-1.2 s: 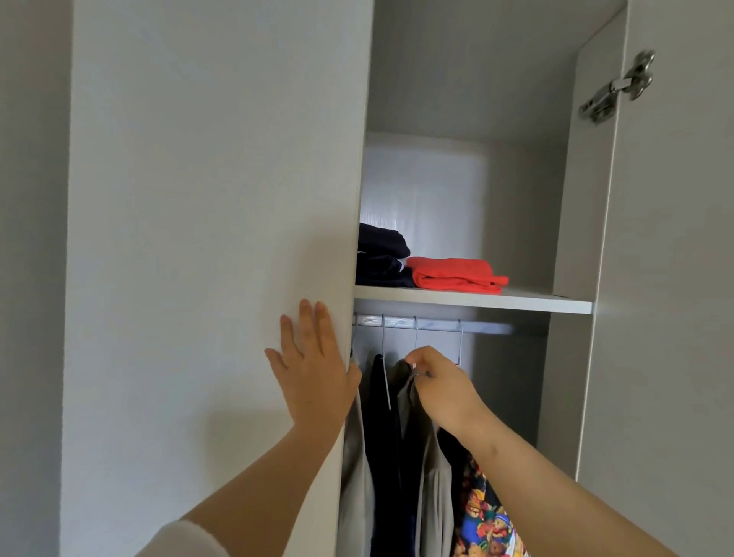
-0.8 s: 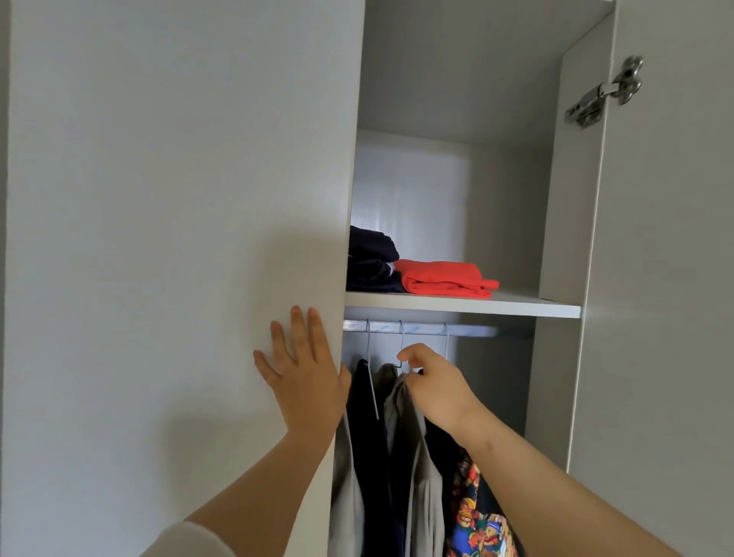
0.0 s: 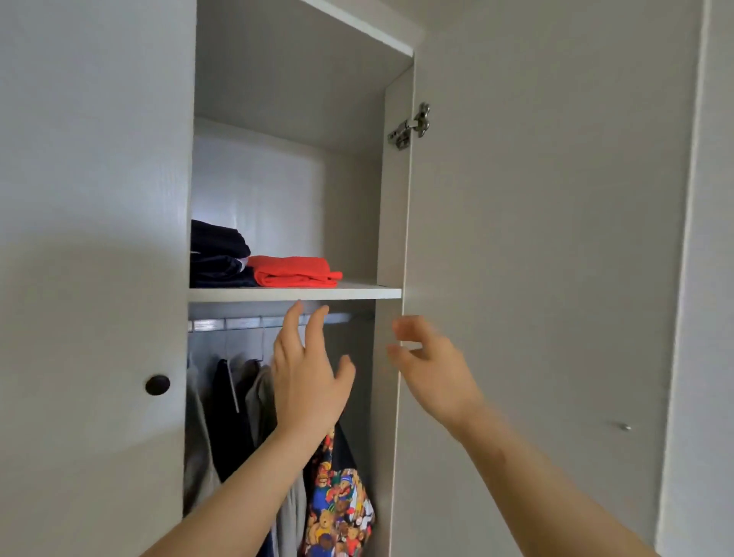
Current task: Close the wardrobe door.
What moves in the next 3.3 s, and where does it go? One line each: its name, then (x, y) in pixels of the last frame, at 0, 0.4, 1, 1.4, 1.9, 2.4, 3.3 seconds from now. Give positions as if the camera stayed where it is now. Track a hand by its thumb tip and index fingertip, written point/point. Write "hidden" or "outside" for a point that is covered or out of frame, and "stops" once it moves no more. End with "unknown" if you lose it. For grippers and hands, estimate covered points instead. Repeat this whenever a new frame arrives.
white wardrobe door with black knob: (539, 281) (539, 281) (534, 315) (438, 329) (350, 311) (328, 305) (326, 313)
left hand: (344, 356)/(325, 307) (556, 381)/(547, 334) (535, 407)/(537, 361) (373, 421)/(381, 380) (161, 436)/(171, 385) (140, 411)/(147, 372) (145, 406)/(149, 367)
right hand: (388, 341)/(383, 322) (659, 354)/(642, 337) (681, 399)/(634, 372) (475, 428)/(467, 431) (284, 420)/(271, 424) (234, 383)/(217, 386) (226, 376)/(209, 366)

